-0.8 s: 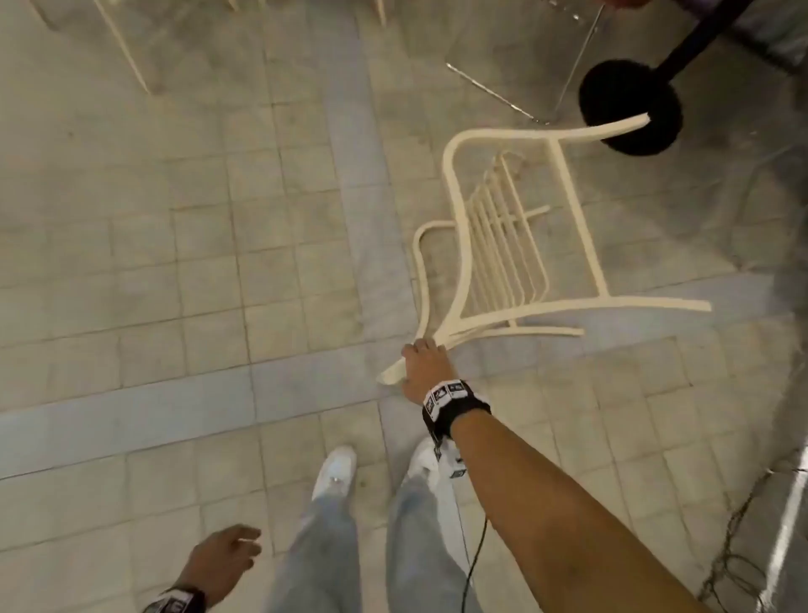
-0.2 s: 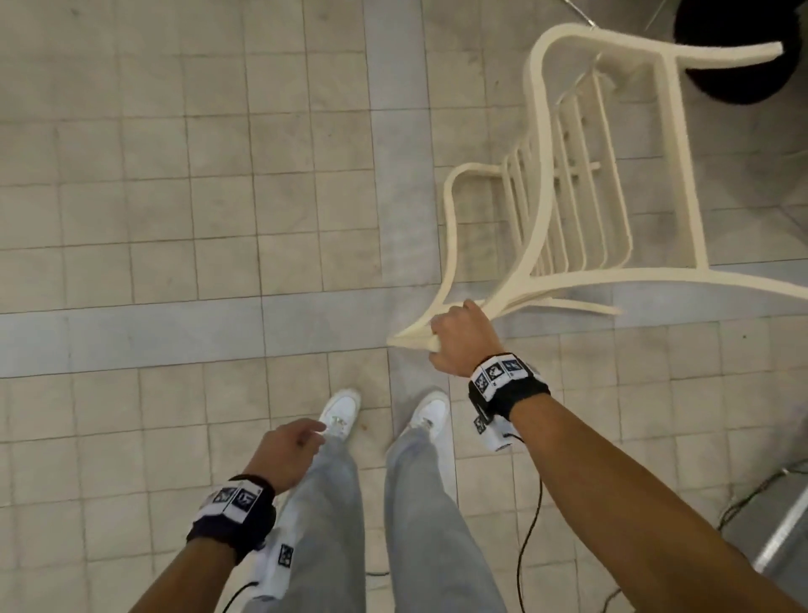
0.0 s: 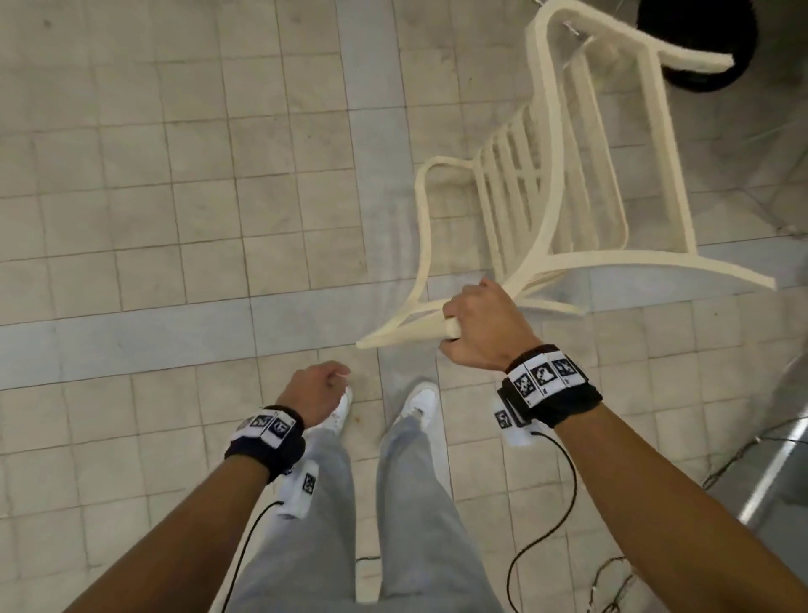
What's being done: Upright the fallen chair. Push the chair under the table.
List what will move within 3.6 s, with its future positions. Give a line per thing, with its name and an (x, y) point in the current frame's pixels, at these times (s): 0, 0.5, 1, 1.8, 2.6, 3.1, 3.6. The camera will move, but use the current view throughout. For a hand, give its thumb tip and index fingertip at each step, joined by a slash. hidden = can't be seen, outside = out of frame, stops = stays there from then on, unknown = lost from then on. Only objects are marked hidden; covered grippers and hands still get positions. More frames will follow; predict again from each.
cream slatted armchair: (537, 202) (551, 235) (584, 303) (615, 339) (725, 288) hidden hidden
left hand: (341, 381)/(352, 376) (355, 353)/(360, 339) (510, 385)/(501, 352) (533, 439)/(531, 410) (562, 315)/(567, 269) unknown
right hand: (447, 344)/(454, 336) (535, 381)/(548, 378) (664, 541)/(681, 503) (674, 542)/(676, 503) (664, 384)/(670, 383) unknown

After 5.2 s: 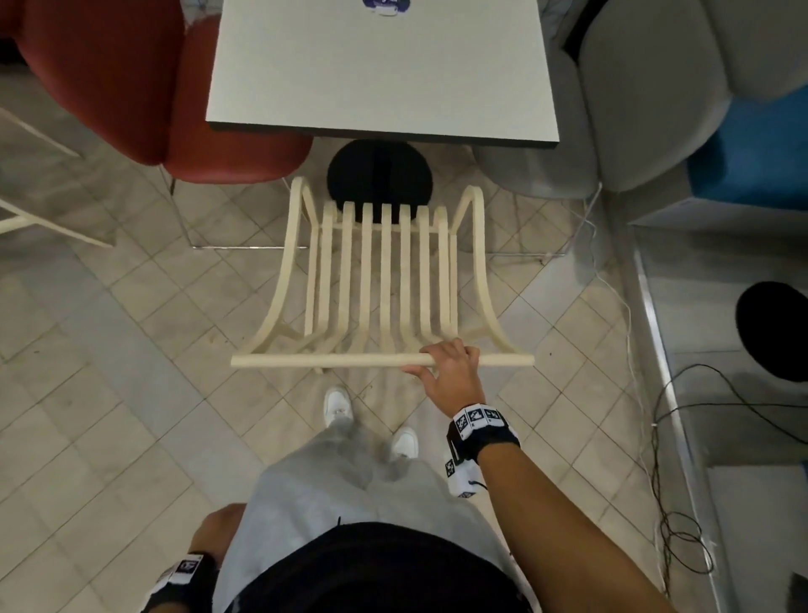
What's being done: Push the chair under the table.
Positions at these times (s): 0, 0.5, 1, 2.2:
cream slatted armchair: (384, 278) (374, 214) (390, 195) (393, 186)
left hand: (248, 519)/(253, 528) (229, 438)/(239, 438) (330, 276)/(318, 246) (346, 255)/(339, 248)
right hand: (406, 365)/(424, 358) (406, 289)/(424, 286) (443, 273)/(458, 261) (488, 267)/(492, 253)

